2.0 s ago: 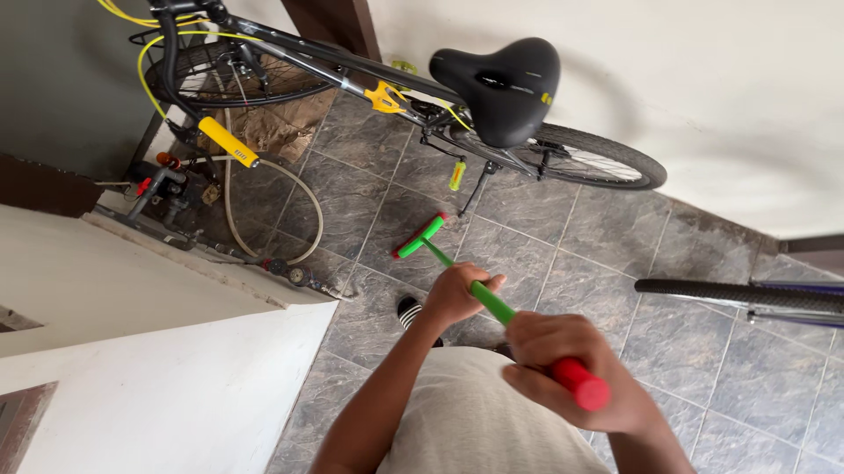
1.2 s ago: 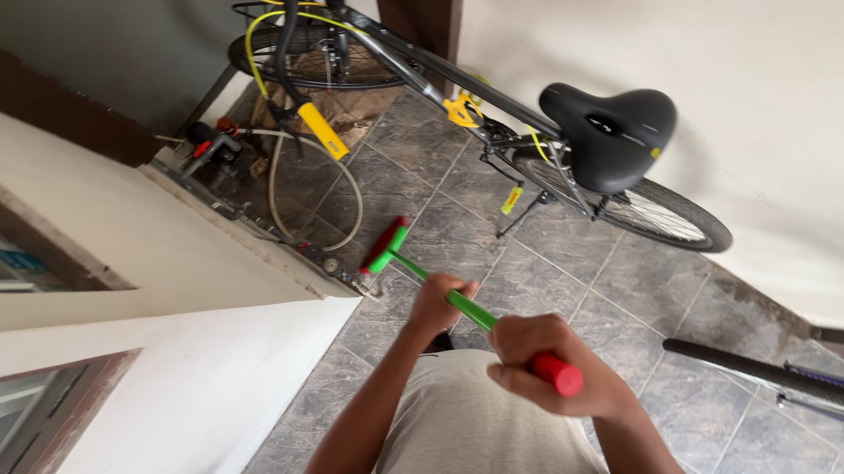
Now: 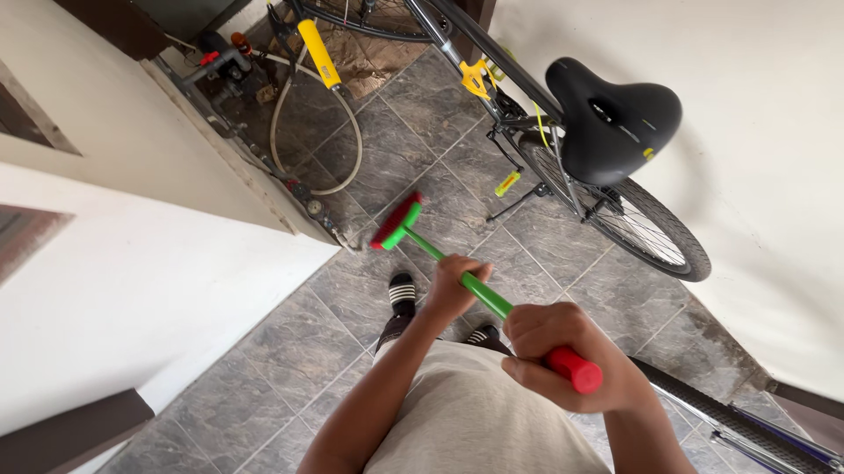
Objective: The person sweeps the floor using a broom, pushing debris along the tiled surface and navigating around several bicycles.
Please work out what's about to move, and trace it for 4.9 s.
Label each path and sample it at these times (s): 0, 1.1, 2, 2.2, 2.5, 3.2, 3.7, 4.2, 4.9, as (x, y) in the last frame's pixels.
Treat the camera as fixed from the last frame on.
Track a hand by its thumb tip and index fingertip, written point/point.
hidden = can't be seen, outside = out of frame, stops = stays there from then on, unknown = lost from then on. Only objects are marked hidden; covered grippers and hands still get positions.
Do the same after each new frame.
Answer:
green and red broom: (477, 288) (473, 304) (491, 283) (443, 240) (410, 227) (395, 178) (395, 222) (420, 196) (421, 184)
left hand: (490, 267)/(479, 281) (473, 273)/(461, 294) (500, 256)/(483, 281) (457, 218)/(438, 238) (435, 219)/(417, 236) (424, 180)/(398, 191) (429, 230)/(403, 239) (449, 205)/(421, 211) (436, 196)/(417, 186)
right hand: (511, 368)/(549, 379) (525, 372)/(543, 381) (554, 381)/(572, 396) (490, 305)/(510, 330) (420, 266)/(419, 281) (378, 220)/(378, 239) (343, 269)/(373, 297) (395, 260)/(402, 277) (397, 220)/(393, 226)

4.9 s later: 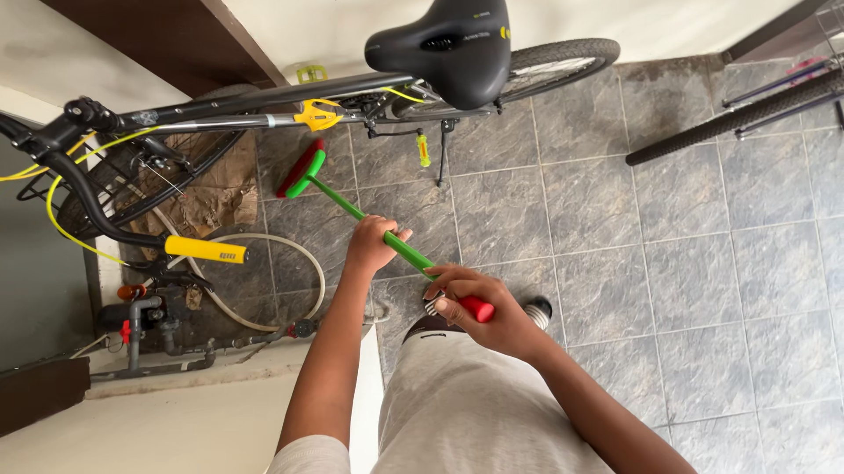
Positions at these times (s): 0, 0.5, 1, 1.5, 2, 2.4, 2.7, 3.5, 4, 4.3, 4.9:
green and red broom: (400, 246) (504, 299) (599, 343) (576, 329) (722, 362) (765, 382) (653, 351) (833, 415) outside (656, 286) (558, 239)
left hand: (410, 232)/(389, 242) (511, 277)/(490, 290) (575, 298)/(555, 324) (559, 310)/(546, 304) (705, 341)/(689, 335) (716, 347)/(691, 343) (618, 326)/(593, 335) (803, 398)/(777, 389) (798, 381)/(747, 379) (630, 283)/(609, 292) (557, 233)/(540, 253)
right hand: (434, 307)/(434, 310) (571, 376)/(584, 403) outside/(746, 468) (676, 349)/(668, 367) (815, 442)/(817, 463) outside (798, 368)/(773, 392) outside outside (827, 299)/(831, 332) (664, 226)/(646, 230)

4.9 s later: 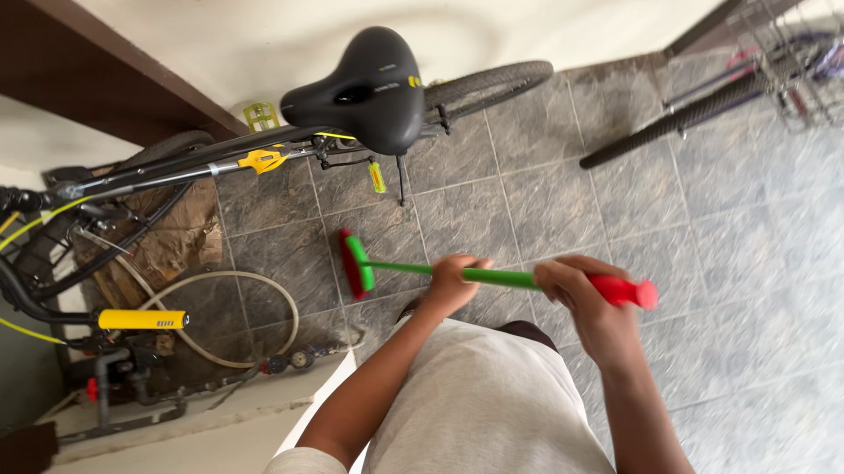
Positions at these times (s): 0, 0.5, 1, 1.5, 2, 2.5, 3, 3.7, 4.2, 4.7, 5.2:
green and red broom: (480, 275) (514, 269) (509, 266) (613, 276) (726, 285) (590, 325) (627, 374) (595, 433) (630, 428) (704, 442) (594, 398)
left hand: (489, 261)/(477, 281) (528, 254)/(517, 267) (494, 270)/(490, 272) (595, 253)/(578, 257) (693, 256)/(664, 281) (566, 305)/(553, 323) (623, 339)/(607, 347) (584, 386)/(572, 407) (621, 382)/(606, 399) (693, 391)/(665, 403) (576, 365)/(561, 384)
right hand: (555, 269)/(541, 273) (605, 286)/(610, 308) (601, 225)/(606, 240) (717, 269)/(717, 293) outside (732, 289)/(720, 317) (733, 409)/(719, 422) outside outside outside (731, 414)/(746, 443)

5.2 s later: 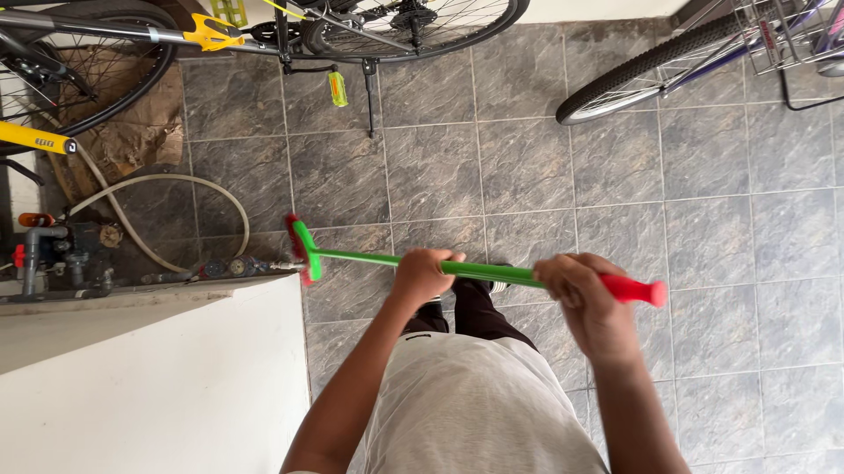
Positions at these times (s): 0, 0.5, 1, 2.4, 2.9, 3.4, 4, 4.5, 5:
green and red broom: (459, 269) (566, 250) (678, 248) (609, 149) (443, 115) (436, 111) (606, 104) (605, 147) (615, 226)
left hand: (464, 254)/(449, 275) (574, 247)/(562, 257) (678, 254)/(653, 267) (605, 161)/(587, 170) (448, 137)/(430, 153) (442, 133)/(430, 145) (611, 139)/(583, 156) (588, 173)/(556, 173) (595, 249)/(576, 245)
right hand: (566, 265)/(572, 291) (671, 261)/(651, 265) (725, 284)/(733, 294) (722, 160)/(715, 149) (530, 55)/(520, 70) (503, 60)/(494, 74) (664, 92)/(663, 110) (731, 191)/(719, 202) (703, 263)/(679, 260)

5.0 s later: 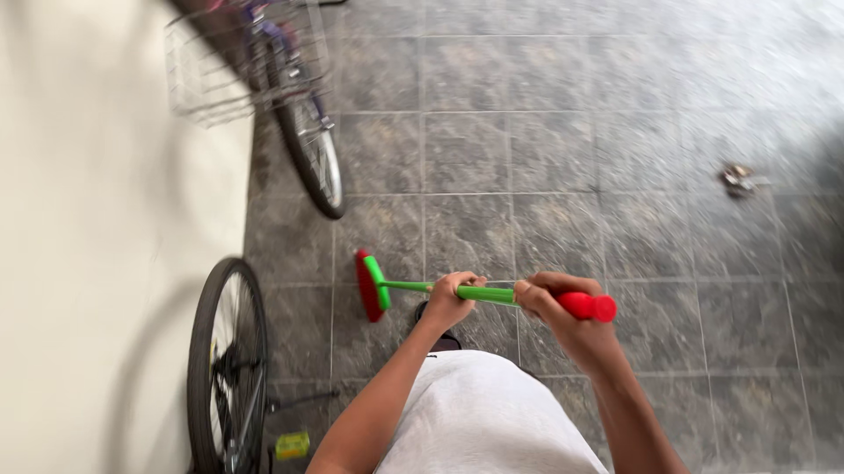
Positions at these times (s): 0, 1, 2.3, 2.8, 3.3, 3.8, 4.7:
green and red broom: (471, 292) (531, 376) (521, 365) (559, 411) (518, 424) (556, 471) outside
left hand: (485, 279)/(478, 287) (525, 360)/(513, 357) (514, 361)/(504, 359) (559, 407)/(539, 397) (523, 415)/(513, 408) (551, 454)/(531, 438) outside
right hand: (523, 285)/(518, 302) (627, 417)/(610, 431) (585, 398)/(558, 428) outside outside outside outside

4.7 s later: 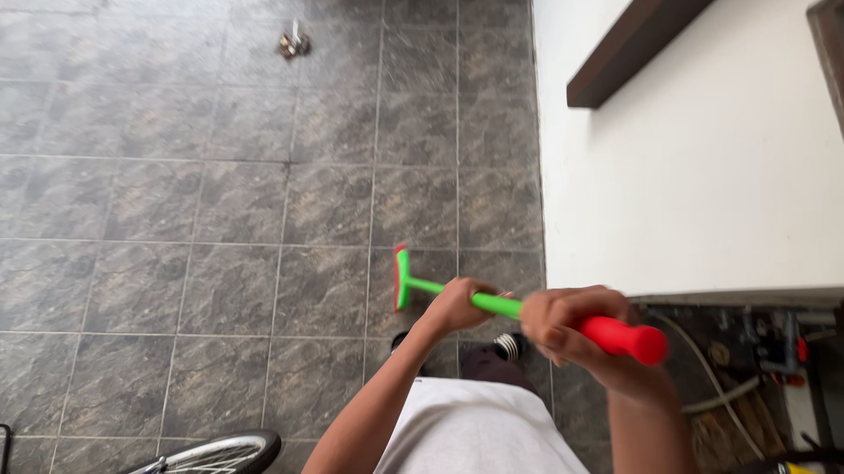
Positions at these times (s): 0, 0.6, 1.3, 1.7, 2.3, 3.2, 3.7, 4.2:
green and red broom: (488, 303) (528, 318) (451, 305) (571, 319) (575, 310) (504, 293) (622, 275) (597, 252)
left hand: (507, 302)/(495, 304) (547, 310)/(534, 325) (461, 295)/(449, 308) (579, 325)/(576, 325) (588, 310)/(569, 323) (508, 287)/(497, 303) (637, 279)/(618, 290) (596, 256)/(586, 271)
right hand: (541, 332)/(574, 351) (561, 336)/(596, 365) (519, 326)/(541, 353) (633, 333)/(668, 374) (632, 340)/(660, 365) (606, 301)/(632, 333) (666, 275)/(681, 303) (701, 245)/(724, 273)

